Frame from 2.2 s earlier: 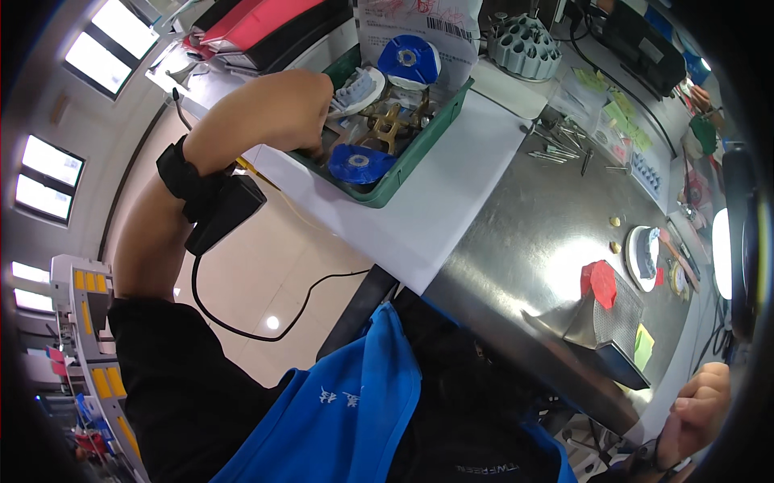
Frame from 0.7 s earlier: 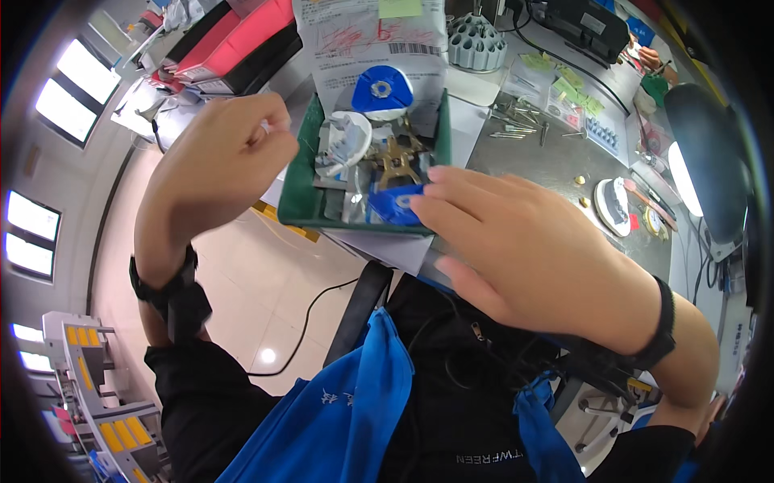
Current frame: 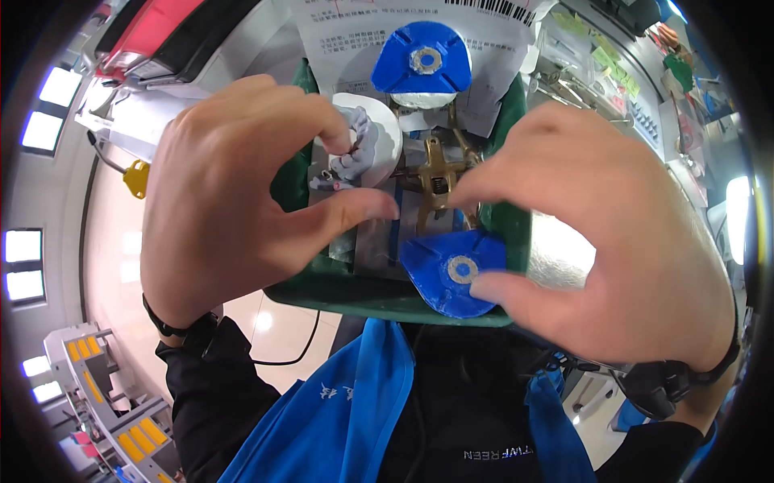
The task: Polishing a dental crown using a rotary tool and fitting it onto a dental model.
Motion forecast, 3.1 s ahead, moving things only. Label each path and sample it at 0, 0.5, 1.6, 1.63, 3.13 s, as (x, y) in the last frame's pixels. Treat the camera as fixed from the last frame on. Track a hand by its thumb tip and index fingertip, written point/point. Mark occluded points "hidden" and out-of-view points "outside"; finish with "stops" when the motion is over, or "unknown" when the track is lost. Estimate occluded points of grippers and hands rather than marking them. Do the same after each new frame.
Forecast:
brass articulator with blue plates: (435, 175) (432, 173) (583, 109) (588, 113) hidden
gray dental model on white base: (360, 142) (358, 127) (255, 124) stops
printed order sheet with yellow clip: (405, 27) (405, 27) (405, 27) (405, 27) (362, 11)
plastic packets with blue labels: (381, 235) (381, 235) (381, 235) (381, 235) (417, 227)
left hand: (356, 199)/(324, 145) (321, 175)/(299, 137) (247, 123)/(238, 97) (247, 103)/(239, 83) (368, 176)/(370, 139)
right hand: (520, 252)/(483, 181) (453, 314)/(423, 252) (683, 93)/(657, 42) (691, 103)/(665, 57) unknown

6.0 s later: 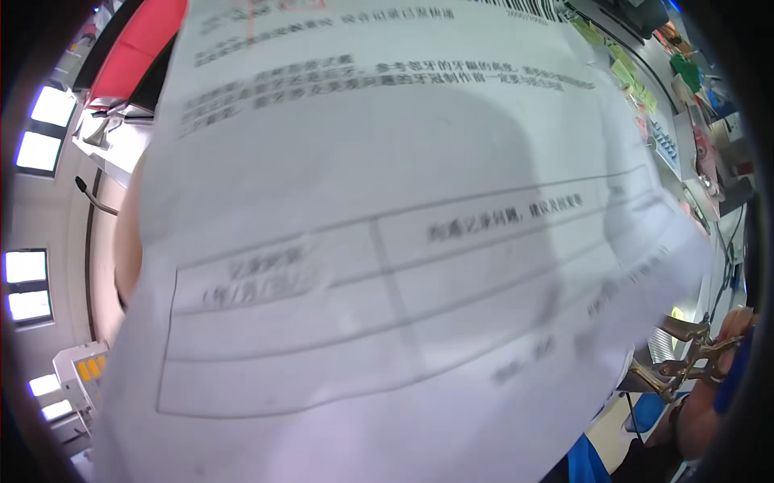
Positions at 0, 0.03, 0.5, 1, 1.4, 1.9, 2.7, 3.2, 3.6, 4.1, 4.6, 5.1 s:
green plastic tray: (471, 216) (471, 216) (471, 216) (471, 216) (471, 216) (471, 216) (471, 216) (377, 129) (416, 106) stops
brass articulator with blue plates: hidden hidden hidden (678, 441) hidden (426, 99) (416, 60) stops
gray dental model on white base: hidden hidden hidden (238, 198) (238, 198) (238, 198) (238, 198) (238, 198) (238, 198) (564, 222) (578, 178) hidden
printed order sheet with yellow clip: (387, 217) (383, 212) (370, 93) outside outside stops
left hand: (369, 214)/(383, 86) (359, 204)/(370, 79) (283, 133)/(292, 103) (362, 97)/(384, 43) (191, 238)/(233, 240) (356, 245)/(342, 253) (226, 180)/(225, 159) (220, 164)/(233, 133) (190, 160)/(185, 131) (551, 277)/(585, 229) (576, 178)/(573, 146) (658, 242)/(658, 228)

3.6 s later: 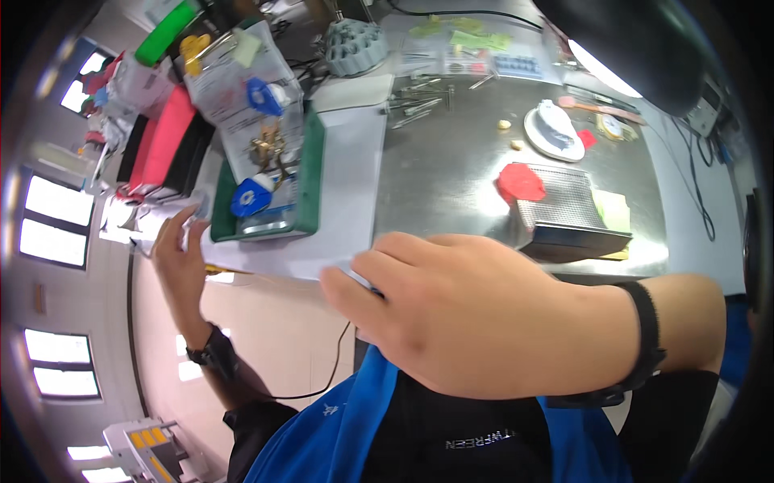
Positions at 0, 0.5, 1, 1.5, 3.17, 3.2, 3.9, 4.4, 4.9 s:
gray dental model on white base: (200, 205) (341, 174) (370, 147) hidden hidden hidden (368, 145) stops
ivory dental crown: (503, 124) (503, 124) (503, 124) hidden (564, 129) (563, 129) (576, 119) (573, 119) (557, 136)
left hand: (198, 222)/(192, 208) (328, 200)/(324, 168) (356, 147)/(351, 132) (508, 142)/(501, 133) (473, 122)/(498, 100) (470, 121)/(496, 98) (549, 148)/(549, 114) (545, 146)/(547, 114) (525, 150)/(537, 120)
right hand: (402, 324)/(384, 286) (646, 188)/(648, 191) (568, 152)/(565, 130) (577, 138)/(569, 117) (575, 139)/(569, 125) (575, 139)/(569, 125) (578, 157)/(572, 114) (586, 148)/(575, 126) (567, 146)/(562, 130)

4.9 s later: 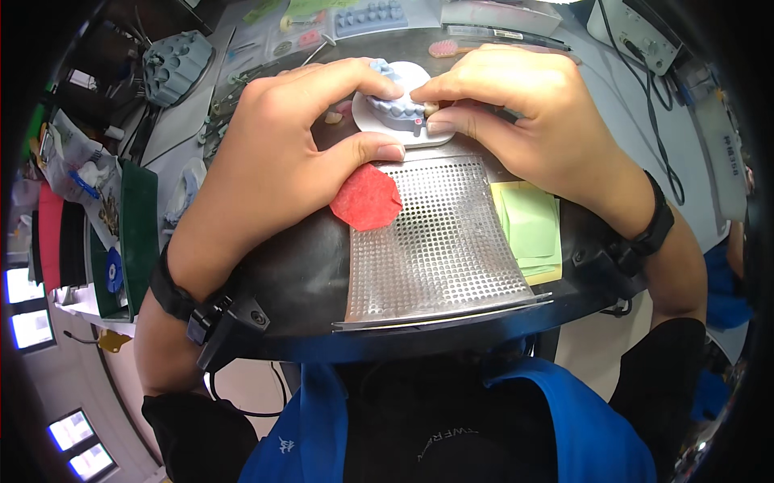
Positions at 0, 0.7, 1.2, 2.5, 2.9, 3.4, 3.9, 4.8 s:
blue dental model with implant post: (402, 105) (422, 112) (397, 109) (405, 104) (405, 104) (405, 104) (399, 107) (396, 109)
small pink gum piece: (342, 109) (342, 109) (342, 109) (382, 77) (415, 96) (436, 96) (430, 107) (424, 110)
left hand: (380, 142)/(391, 92) (412, 150)/(403, 99) (374, 148)/(373, 100) (359, 94)/(363, 58) (401, 119)/(375, 6) (241, 56)/(261, 10) (394, 139)/(413, 82) (386, 136)/(393, 95)
right hand: (450, 120)/(437, 97) (471, 117)/(457, 100) (450, 116)/(439, 102) (468, 87)/(444, 60) (443, 71)/(415, 39) (457, 114)/(450, 90) (449, 116)/(444, 96) (448, 106)/(451, 92)

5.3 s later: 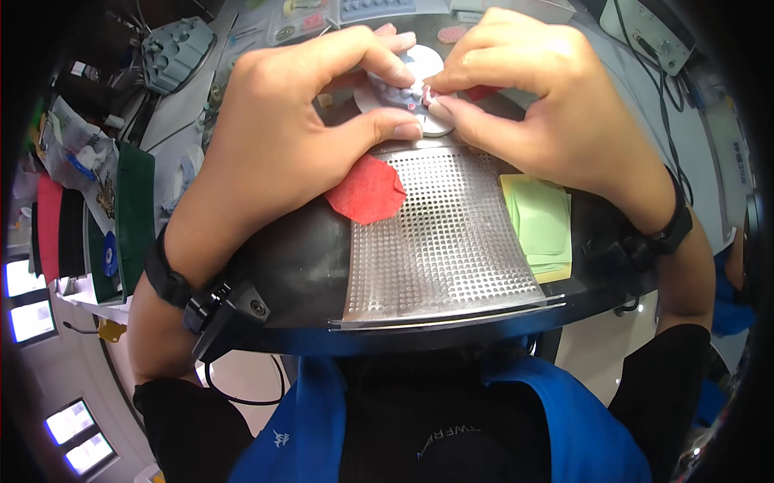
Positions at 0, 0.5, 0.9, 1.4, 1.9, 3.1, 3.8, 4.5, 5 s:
blue dental model with implant post: (402, 91) (403, 92) (412, 93) (425, 95) (426, 100) (378, 116) (398, 163) stops
small pink gum piece: (428, 94) (432, 93) (436, 91) (454, 69) (460, 79) (384, 100) (418, 157) (421, 149) (418, 147)
left hand: (394, 120)/(394, 79) (391, 129)/(400, 73) (390, 109)/(390, 76) (373, 61)/(376, 56) (377, 60)/(373, 52) (435, 202)/(405, 45) (443, 218)/(442, 84) stops
right hand: (461, 112)/(452, 78) (449, 113)/(436, 79) (456, 131)/(441, 75) (447, 148)/(456, 78) (448, 121)/(476, 76) (571, 43)/(542, 6) (573, 42)/(572, 31) (573, 39)/(564, 27) (588, 49)/(583, 37)

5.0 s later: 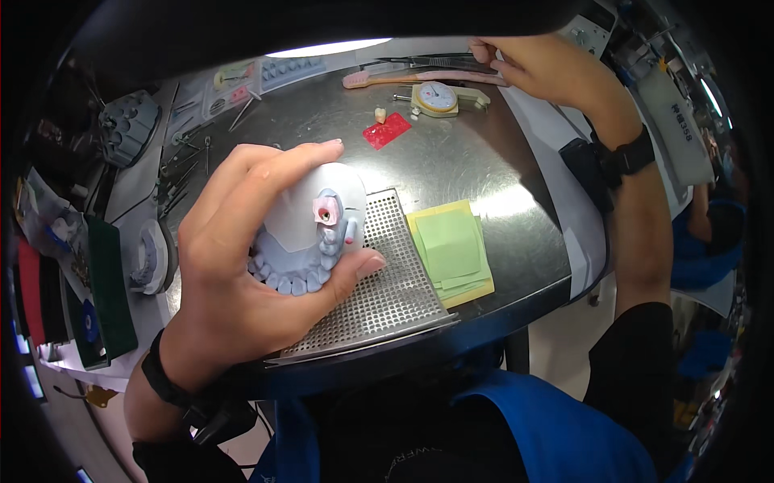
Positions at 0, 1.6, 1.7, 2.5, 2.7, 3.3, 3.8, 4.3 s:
blue dental model with implant post: (307, 232) (317, 223) (317, 224) (320, 231) (325, 229) (326, 229) (323, 232) (316, 229)
small pink gum piece: (325, 211) (336, 203) (337, 204) (340, 210) (346, 207) (344, 206) (348, 206) (336, 201)
thin metal carving knife: (435, 60) (402, 201) (403, 202) (406, 205) (407, 201) (400, 199) (407, 198) (414, 206)
left hand: (357, 265)/(339, 153) (342, 235)/(302, 149) (343, 234)/(303, 149) (341, 243)/(302, 157) (344, 239)/(312, 150) (343, 242)/(322, 155) (351, 249)/(330, 147) (347, 242)/(306, 151)
right hand: (500, 67)/(493, 56) (445, 199)/(436, 187) (446, 201)/(438, 189) (454, 199)/(445, 193) (458, 203)/(447, 196) (465, 199)/(445, 188) (452, 196)/(446, 190) (444, 197)/(449, 194)

